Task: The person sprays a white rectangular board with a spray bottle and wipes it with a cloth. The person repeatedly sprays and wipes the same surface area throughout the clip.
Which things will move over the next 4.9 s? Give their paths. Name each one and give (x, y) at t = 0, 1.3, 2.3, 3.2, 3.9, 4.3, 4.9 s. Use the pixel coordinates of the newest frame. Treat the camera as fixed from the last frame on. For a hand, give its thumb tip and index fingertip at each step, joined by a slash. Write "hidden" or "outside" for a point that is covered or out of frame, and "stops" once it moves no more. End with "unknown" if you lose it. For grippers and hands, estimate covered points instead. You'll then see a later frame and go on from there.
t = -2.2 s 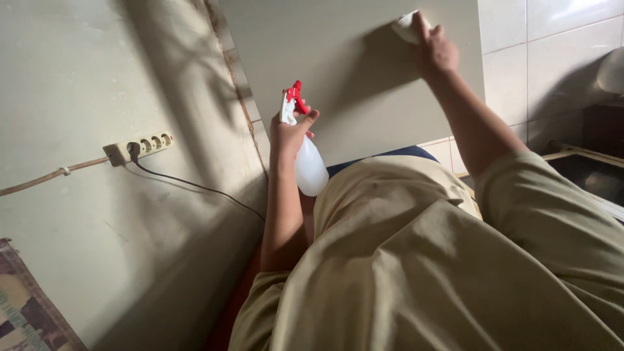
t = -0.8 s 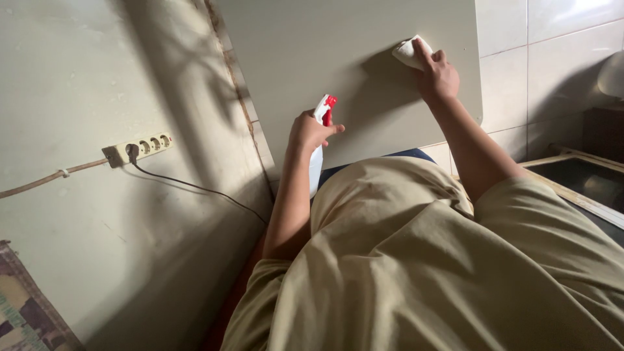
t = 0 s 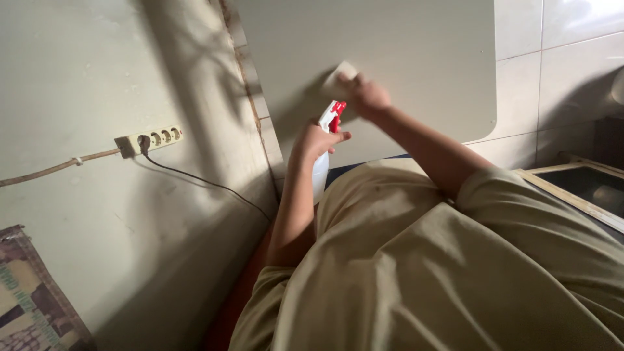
white spray bottle with red nozzle: (321, 156) (316, 158) (324, 155) (319, 154) (327, 141) (327, 128) (325, 129)
folded white cloth: (340, 78) (422, 45) (347, 81) (371, 123) (380, 94) (420, 69) (385, 134)
left hand: (350, 134)/(336, 130) (341, 139)/(331, 133) (354, 140)/(339, 133) (345, 133)/(331, 130) (349, 115)/(337, 104) (339, 100)/(330, 95) (339, 101)/(329, 95)
right hand: (340, 90)/(349, 76) (432, 53)/(425, 33) (353, 93)/(357, 78) (389, 128)/(365, 118) (388, 115)/(383, 96) (430, 88)/(423, 64) (396, 140)/(381, 127)

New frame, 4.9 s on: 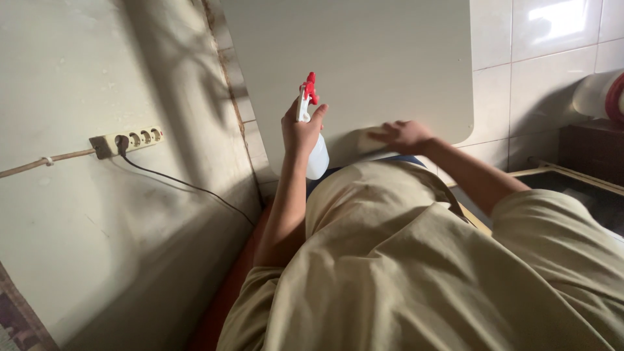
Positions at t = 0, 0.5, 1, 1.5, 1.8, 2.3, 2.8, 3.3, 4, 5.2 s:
white spray bottle with red nozzle: (313, 133) (316, 139) (311, 130) (315, 133) (312, 135) (314, 139) (308, 145) (305, 137) (301, 141) (300, 142)
folded white cloth: (371, 138) (421, 49) (388, 126) (384, 64) (355, 140) (419, 67) (389, 90) (389, 89) (390, 89) (372, 83)
left hand: (328, 106)/(317, 100) (329, 116)/(321, 94) (323, 116)/(315, 99) (332, 114)/(325, 100) (334, 114)/(326, 107) (334, 117)/(330, 118) (349, 118)/(332, 125) (339, 106)/(324, 116) (337, 111)/(322, 119) (327, 114)/(317, 119)
right hand: (380, 145)/(366, 132) (424, 60)/(431, 43) (395, 137)/(395, 117) (385, 94)/(388, 63) (371, 150)/(350, 132) (424, 90)/(423, 60) (398, 110)/(392, 83) (399, 108)/(393, 81) (398, 109)/(395, 82) (377, 90)/(385, 87)

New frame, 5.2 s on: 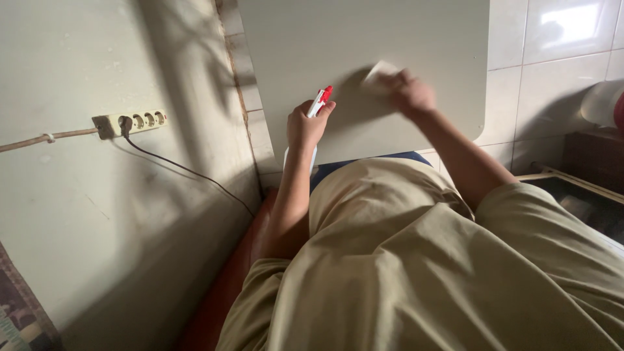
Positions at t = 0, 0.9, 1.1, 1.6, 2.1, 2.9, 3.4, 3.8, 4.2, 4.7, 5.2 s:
white spray bottle with red nozzle: (306, 134) (309, 135) (315, 128) (314, 123) (316, 121) (313, 122) (313, 121) (310, 123) (317, 124) (312, 136) (313, 132)
folded white cloth: (381, 77) (431, 71) (443, 53) (407, 117) (395, 56) (433, 49) (360, 146) (424, 47) (367, 121) (396, 82) (397, 81)
left hand: (335, 106)/(324, 111) (326, 104)/(324, 108) (326, 97)/(323, 101) (320, 91)/(320, 89) (324, 93)/(321, 90) (321, 90)/(315, 90) (322, 89)/(315, 89) (316, 94)/(315, 91) (324, 88)/(319, 86) (352, 112)/(332, 118) (354, 106)/(337, 115)
right hand: (386, 85)/(394, 82) (443, 85)/(431, 68) (452, 50)/(446, 63) (414, 123)/(406, 111) (399, 50)/(400, 61) (445, 43)/(439, 56) (378, 146)/(349, 150) (435, 39)/(436, 54) (388, 130)/(365, 116) (408, 99)/(404, 76) (408, 99)/(404, 74)

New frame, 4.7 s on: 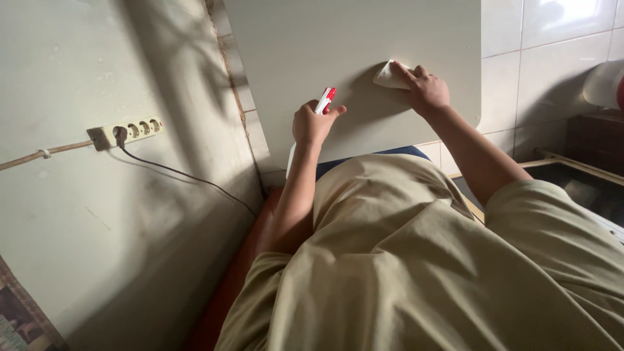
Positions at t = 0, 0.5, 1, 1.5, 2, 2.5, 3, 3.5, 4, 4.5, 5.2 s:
white spray bottle with red nozzle: (307, 136) (308, 132) (306, 129) (309, 123) (310, 122) (309, 127) (308, 124) (310, 125) (307, 128) (311, 127) (316, 129)
folded white cloth: (391, 76) (391, 75) (391, 75) (400, 46) (336, 114) (396, 45) (385, 118) (358, 65) (392, 69) (367, 131) (381, 104)
left hand: (347, 110)/(327, 116) (348, 104)/(332, 113) (342, 99)/(327, 110) (333, 95)/(322, 107) (325, 91)/(318, 99) (326, 95)/(314, 98) (326, 93)/(314, 95) (325, 92)/(318, 99) (319, 96)/(312, 103) (326, 97)/(317, 99) (334, 104)/(325, 99)
right hand: (404, 93)/(398, 70) (403, 93)/(398, 67) (400, 93)/(395, 65) (404, 70)/(415, 35) (349, 122)/(328, 111) (394, 65)/(395, 35) (391, 130)/(379, 111) (361, 62)/(371, 75) (397, 79)/(394, 73) (383, 136)/(361, 127) (391, 125)/(382, 105)

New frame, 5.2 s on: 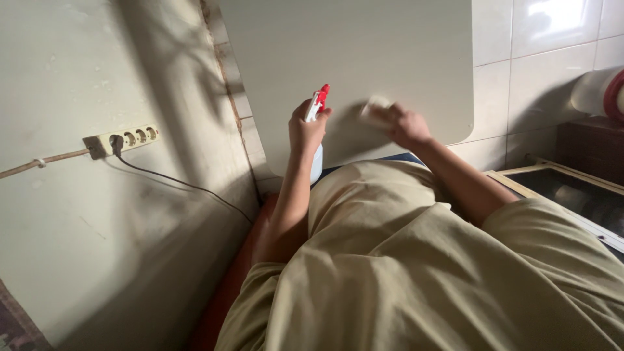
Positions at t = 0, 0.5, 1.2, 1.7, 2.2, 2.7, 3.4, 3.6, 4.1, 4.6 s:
white spray bottle with red nozzle: (313, 136) (310, 142) (305, 145) (306, 146) (291, 134) (272, 131) (269, 128) (264, 113) (279, 116) (293, 113)
folded white cloth: (376, 110) (416, 54) (382, 99) (365, 89) (364, 97) (361, 105) (366, 113) (351, 114) (344, 136) (361, 145)
left hand: (330, 111)/(322, 106) (325, 114)/(322, 107) (319, 117)/(316, 112) (320, 118)/(315, 116) (299, 104)/(293, 96) (278, 105)/(271, 93) (277, 102)/(269, 84) (278, 92)/(272, 72) (301, 99)/(300, 81) (317, 98)/(320, 84)
right hand: (386, 131)/(378, 111) (427, 66)/(420, 46) (387, 95)/(397, 92) (373, 112)/(362, 89) (373, 118)/(368, 91) (364, 128)/(370, 95) (364, 133)/(375, 105) (348, 135)/(361, 107) (335, 154)/(354, 133) (346, 160)/(372, 144)

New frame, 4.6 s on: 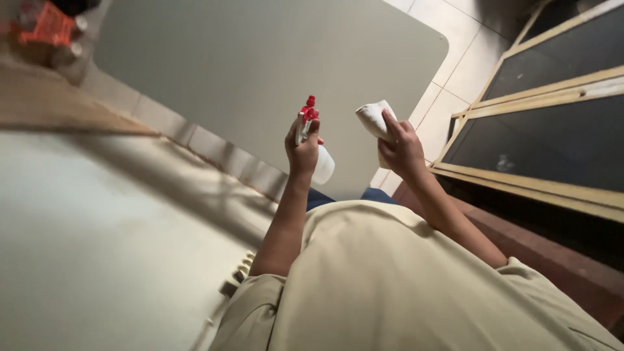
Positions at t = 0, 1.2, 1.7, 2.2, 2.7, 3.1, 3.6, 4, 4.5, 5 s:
white spray bottle with red nozzle: (314, 144) (288, 122) (262, 103) (254, 98) (256, 105) (248, 107) (246, 106) (242, 106) (244, 99) (244, 91)
folded white cloth: (376, 121) (356, 122) (338, 119) (337, 120) (340, 129) (335, 133) (353, 139) (355, 134) (366, 125) hidden
left hand: (318, 119)/(312, 111) (306, 97)/(305, 94) (284, 82)/(284, 78) (283, 90)/(278, 89) (297, 111)/(281, 107) (289, 123)/(276, 117) (286, 119)/(275, 111) (284, 119)/(272, 113) (284, 111)/(279, 102) (276, 95)/(271, 89)
right hand: (379, 141)/(382, 112) (353, 143)/(365, 114) (332, 140)/(348, 114) (330, 139)/(347, 116) (334, 145)/(349, 123) (328, 148)/(344, 130) (343, 151)/(361, 138) (346, 146)/(365, 133) (355, 137)/(376, 132) (288, 104)/(297, 106)

